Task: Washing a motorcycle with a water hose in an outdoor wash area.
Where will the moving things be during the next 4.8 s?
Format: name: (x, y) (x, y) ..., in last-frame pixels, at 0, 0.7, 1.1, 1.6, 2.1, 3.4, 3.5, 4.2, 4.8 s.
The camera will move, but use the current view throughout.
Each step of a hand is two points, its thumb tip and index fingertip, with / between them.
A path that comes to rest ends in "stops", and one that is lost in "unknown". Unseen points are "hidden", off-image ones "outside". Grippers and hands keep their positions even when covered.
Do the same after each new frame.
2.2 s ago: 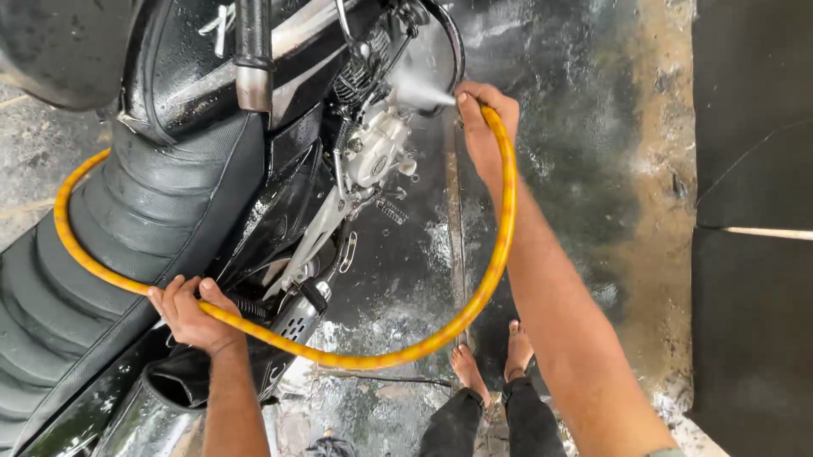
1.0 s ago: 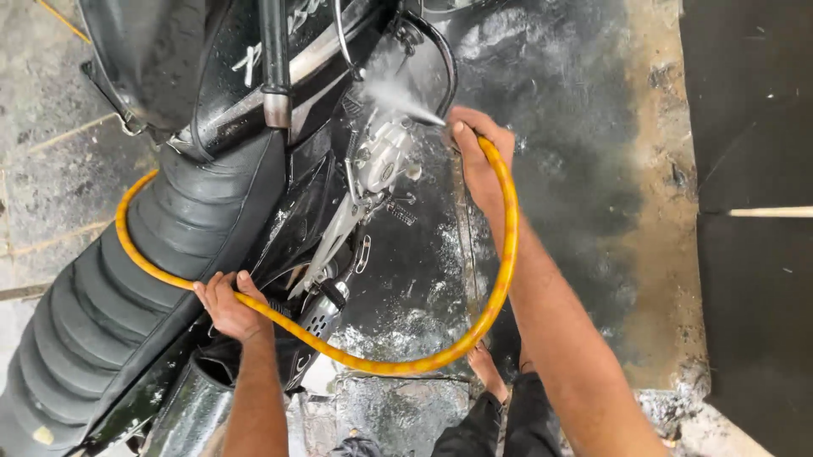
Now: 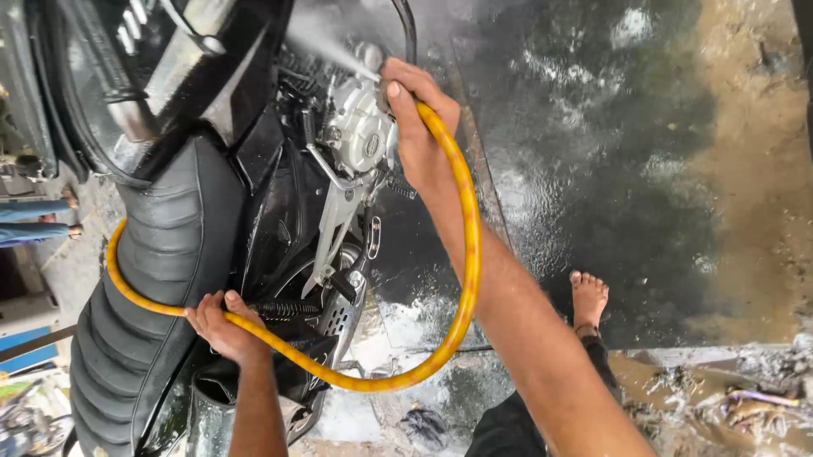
yellow water hose with spray nozzle: (387, 383) (373, 372) (380, 348) (387, 345) (393, 386) outside outside outside outside
left hand: (230, 289)/(222, 294) (236, 285)/(224, 294) (239, 287)/(229, 293) (246, 286)/(232, 292) (253, 292)/(234, 296) outside outside/(323, 441) (344, 425)/(334, 367) (373, 372)/(352, 328)
right hand: (392, 85)/(385, 72) (343, 80)/(333, 71) (414, 70)/(405, 65) (435, 96)/(427, 86) (393, 108)/(384, 98) (277, 204)/(269, 194) (259, 238)/(252, 227) (242, 200)/(235, 184) (275, 196)/(262, 188)

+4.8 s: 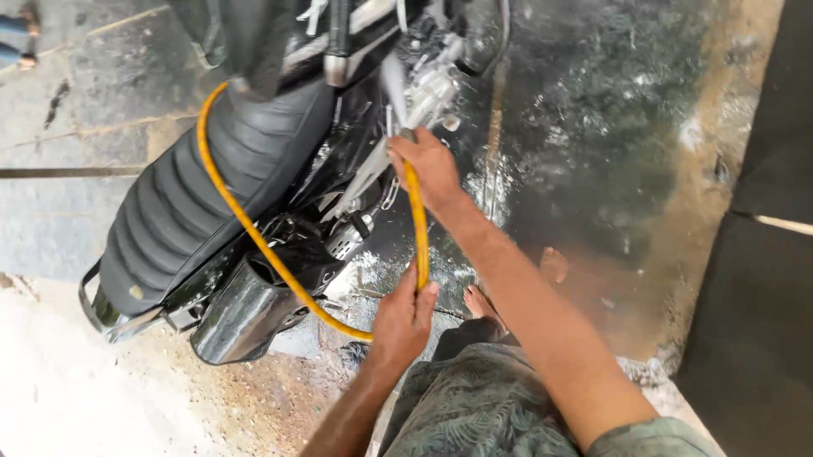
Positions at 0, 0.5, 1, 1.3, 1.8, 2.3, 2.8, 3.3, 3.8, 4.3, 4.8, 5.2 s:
yellow water hose with spray nozzle: (349, 333) (345, 342) (388, 289) (428, 297) (447, 289) (439, 279) (433, 288) (426, 304) (395, 353) (408, 343) (458, 303) (461, 300)
left hand: (433, 287)/(416, 259) (450, 328)/(438, 280) (325, 261)/(316, 245) (392, 270)/(377, 265) (414, 267)/(401, 264) (413, 266)/(402, 264) (409, 273)/(397, 269) (402, 282)/(391, 278) (367, 310)/(359, 306) (384, 307)/(376, 303) (427, 277)/(418, 275) (430, 275)/(420, 274)
right hand: (391, 157)/(385, 149) (452, 171)/(452, 164) (542, 150)/(535, 143) (576, 83)/(567, 80) (528, 52)/(527, 44) (541, 65)/(539, 63) (529, 109)/(525, 106) (534, 153)/(529, 151) (469, 222)/(466, 218) (523, 249)/(519, 243) (558, 217)/(551, 211) (547, 211)/(540, 207)

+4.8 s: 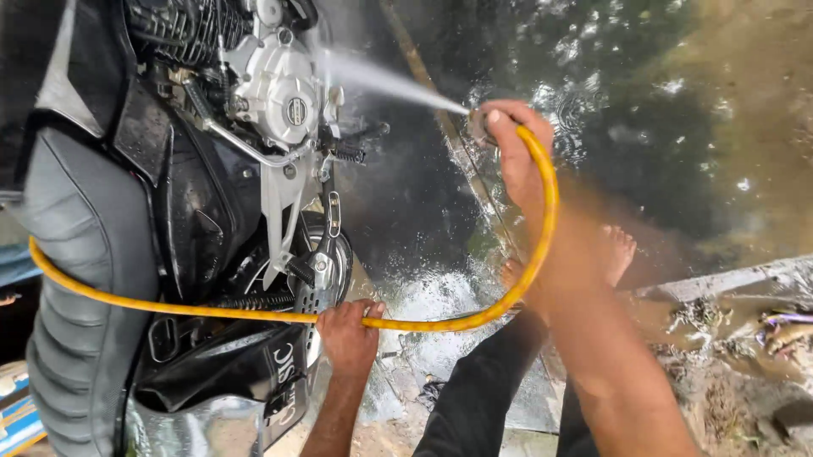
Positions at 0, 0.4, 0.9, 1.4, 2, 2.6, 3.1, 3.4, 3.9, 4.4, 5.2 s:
yellow water hose with spray nozzle: (419, 326) (429, 317) (418, 297) (385, 285) (367, 288) (345, 270) (350, 296) (368, 304) (380, 292) (367, 301) (335, 321)
left hand: (381, 303)/(369, 305) (392, 296)/(380, 300) (395, 287)/(382, 289) (388, 274)/(375, 274) (371, 279)/(359, 280) (362, 260)/(349, 259) (368, 273)/(351, 271) (375, 296)/(360, 293) (390, 286)/(374, 287) (392, 292)/(372, 284) (388, 282)/(370, 278)
right hand: (484, 121)/(473, 120) (468, 124)/(458, 124) (389, 58)/(386, 50) outside (265, 7)/(263, 9) outside (50, 65)/(40, 62) (158, 92)/(146, 89) (143, 61)/(132, 61) (149, 99)/(132, 94) (65, 171)/(57, 169)

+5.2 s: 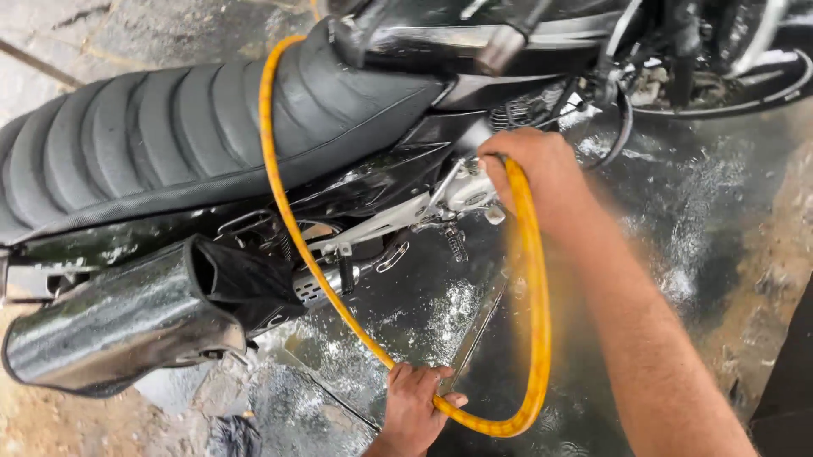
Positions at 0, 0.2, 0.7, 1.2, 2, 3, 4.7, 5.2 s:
yellow water hose with spray nozzle: (476, 423) (464, 427) (401, 446) (405, 439) (428, 440) (493, 456) outside outside
left hand: (464, 399)/(447, 376) (461, 403)/(444, 379) (407, 432)/(395, 404) (416, 434)/(401, 404) (424, 432)/(408, 397) (458, 422)/(444, 379) unknown
right hand: (483, 163)/(483, 157) (468, 161)/(467, 156) (413, 219)/(417, 202) (473, 202)/(473, 183) (564, 204)/(568, 200) (682, 187)/(676, 180) (719, 326)/(710, 318) (762, 286)/(760, 277)

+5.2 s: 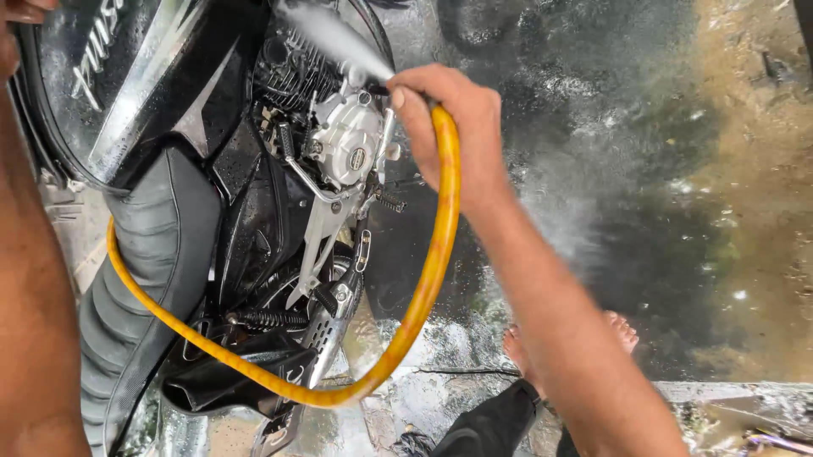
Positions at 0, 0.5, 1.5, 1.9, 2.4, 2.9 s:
yellow water hose with spray nozzle: (356, 391) (317, 388) outside outside outside outside
right hand: (402, 90)/(398, 83) (359, 48)/(357, 55) (58, 303)/(39, 304) (222, 254)/(209, 247) (199, 197)/(190, 189) unknown

